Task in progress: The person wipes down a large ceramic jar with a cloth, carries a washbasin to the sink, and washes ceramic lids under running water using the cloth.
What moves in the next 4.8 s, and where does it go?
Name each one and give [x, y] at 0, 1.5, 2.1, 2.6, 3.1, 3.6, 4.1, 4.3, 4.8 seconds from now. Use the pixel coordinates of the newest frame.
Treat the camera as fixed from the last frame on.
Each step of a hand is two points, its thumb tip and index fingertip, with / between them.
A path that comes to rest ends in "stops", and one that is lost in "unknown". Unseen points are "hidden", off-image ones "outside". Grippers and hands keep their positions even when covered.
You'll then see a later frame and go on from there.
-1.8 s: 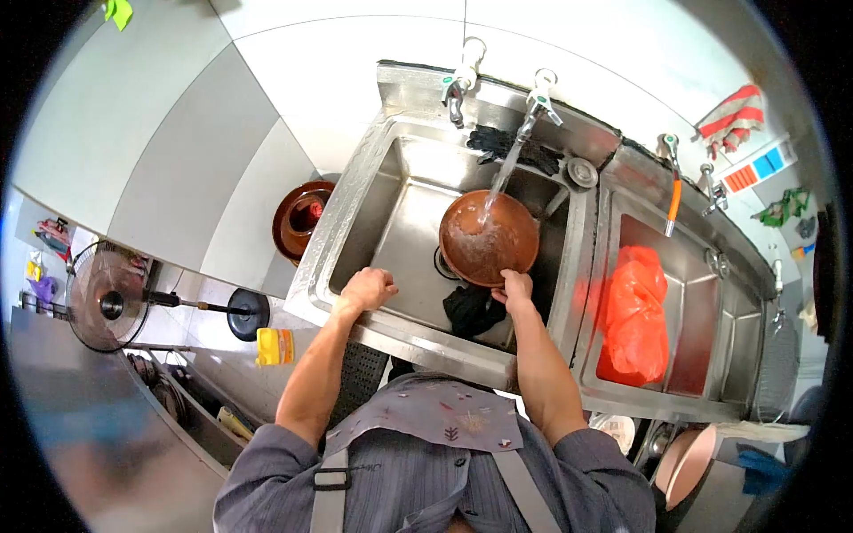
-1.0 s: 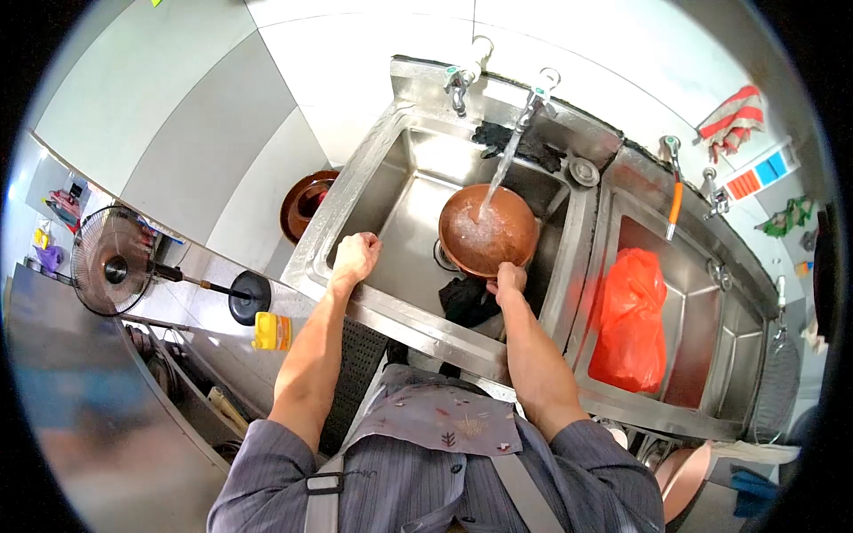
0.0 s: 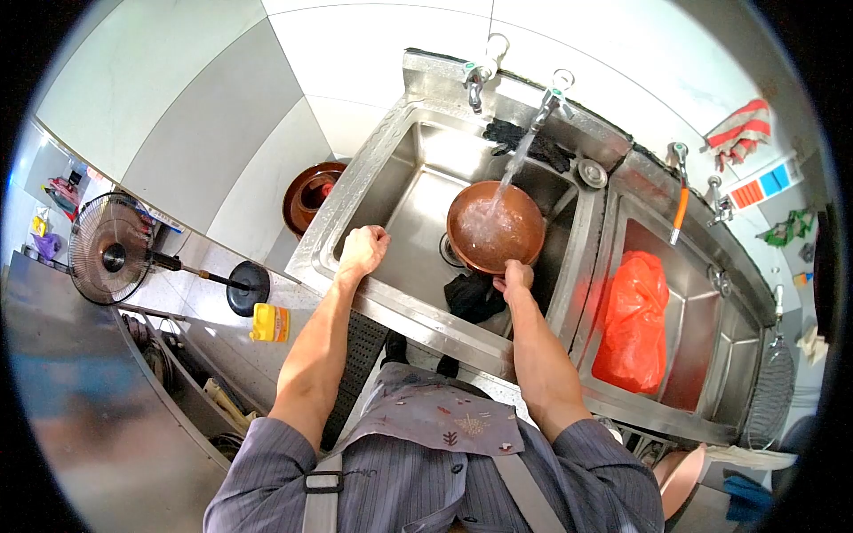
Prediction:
brown ceramic bowl-shaped lid with gold flowers: [496, 228] [496, 227] [486, 205] [475, 217] [481, 210] [487, 212] [487, 210] [484, 211] [488, 196]
left hand: [387, 237]/[384, 237] [462, 225]/[449, 231] [465, 234]/[472, 233] [441, 228]/[443, 227] [443, 221]/[445, 222] [449, 228]/[453, 224] [453, 228]/[456, 221] [458, 225]/[462, 226] [466, 208]/[472, 206]
right hand: [507, 260]/[507, 262] [508, 260]/[509, 260] [511, 228]/[530, 219] [488, 254]/[486, 252] [494, 246]/[489, 244] [498, 248]/[497, 241] [506, 245]/[530, 224] [511, 243]/[543, 217] [515, 229]/[549, 200]

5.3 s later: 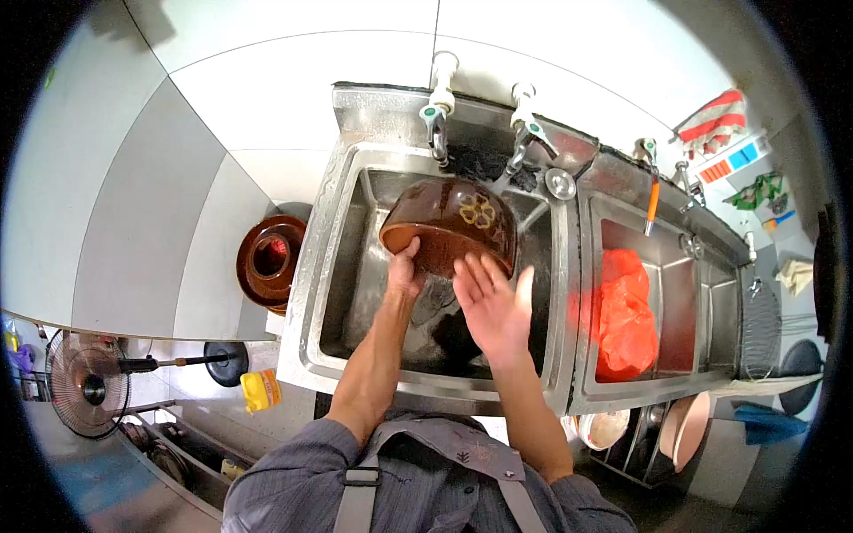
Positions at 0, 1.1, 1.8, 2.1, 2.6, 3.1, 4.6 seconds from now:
brown ceramic bowl-shaped lid with gold flowers: [450, 229] [469, 264] [462, 259] [463, 258] [487, 258] [483, 255] [472, 247]
left hand: [416, 237]/[418, 229] [425, 242]/[446, 241] [404, 237]/[426, 239] [411, 238]/[433, 236] [466, 244]/[469, 226] [435, 222]/[462, 233] [419, 244]/[445, 242]
right hand: [531, 268]/[481, 259] [524, 282]/[504, 266] [509, 256]/[488, 248] [507, 264]/[487, 257] [514, 258]/[485, 248] [529, 258]/[510, 245] [449, 306]/[460, 293]

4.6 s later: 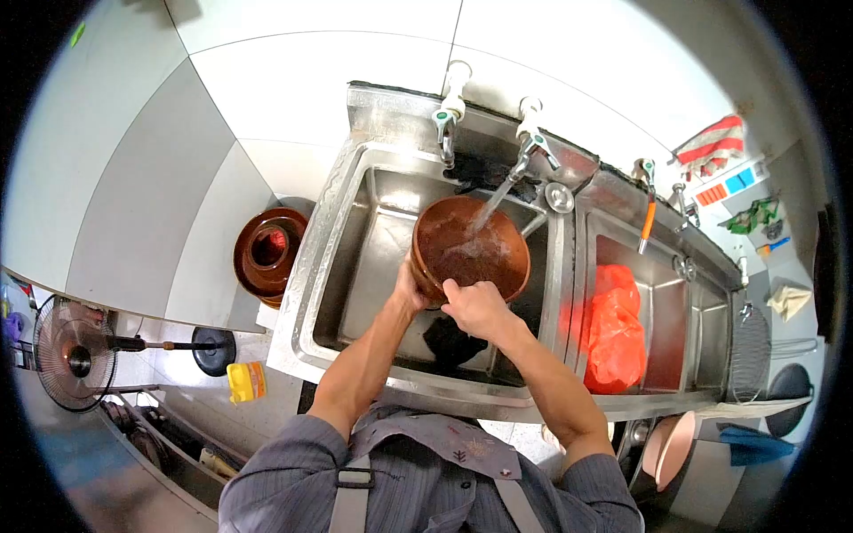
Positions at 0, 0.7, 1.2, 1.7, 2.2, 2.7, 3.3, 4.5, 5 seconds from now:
brown ceramic bowl-shaped lid with gold flowers: [471, 251] [471, 243] [475, 251] [474, 261] [472, 263] [472, 262] [476, 254] [465, 230] [465, 233]
chrome faucet lever handle: [548, 153] [548, 153] [548, 153] [548, 153] [548, 153] [548, 153] [548, 153] [540, 142] [532, 143]
left hand: [419, 244]/[444, 244] [431, 240]/[459, 233] [436, 232]/[466, 226] [431, 237]/[456, 235] unknown
right hand: [445, 305]/[456, 293] [450, 311]/[462, 300] [525, 278]/[543, 262] [503, 298]/[511, 275] [503, 299]/[507, 278] [503, 297]/[507, 277] [511, 289]/[521, 264] [532, 154]/[550, 153] [520, 139]/[548, 130]

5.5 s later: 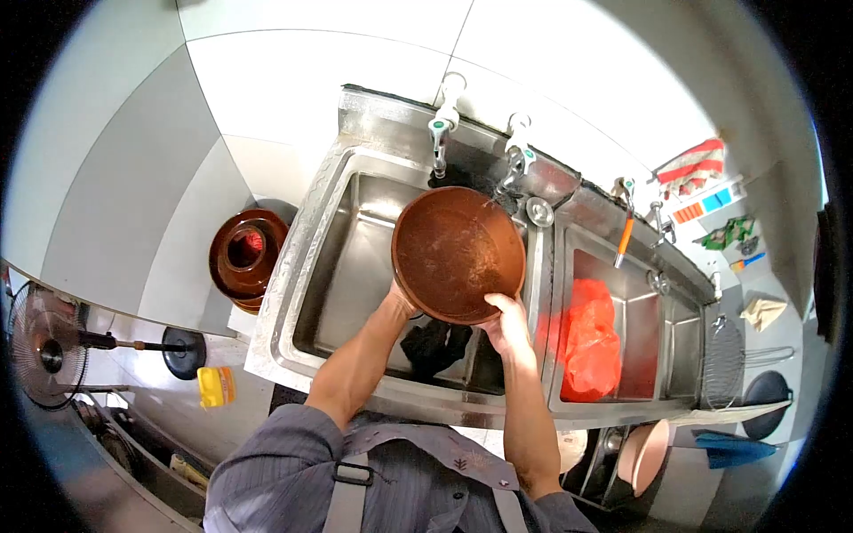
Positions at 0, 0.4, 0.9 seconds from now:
brown ceramic bowl-shaped lid with gold flowers: [458, 256] [469, 265] [439, 287]
left hand: [420, 242]/[446, 239] [428, 254]/[454, 246] [384, 281]/[409, 270]
right hand: [490, 290]/[489, 273] [503, 306]/[503, 284] [504, 324]/[486, 306]

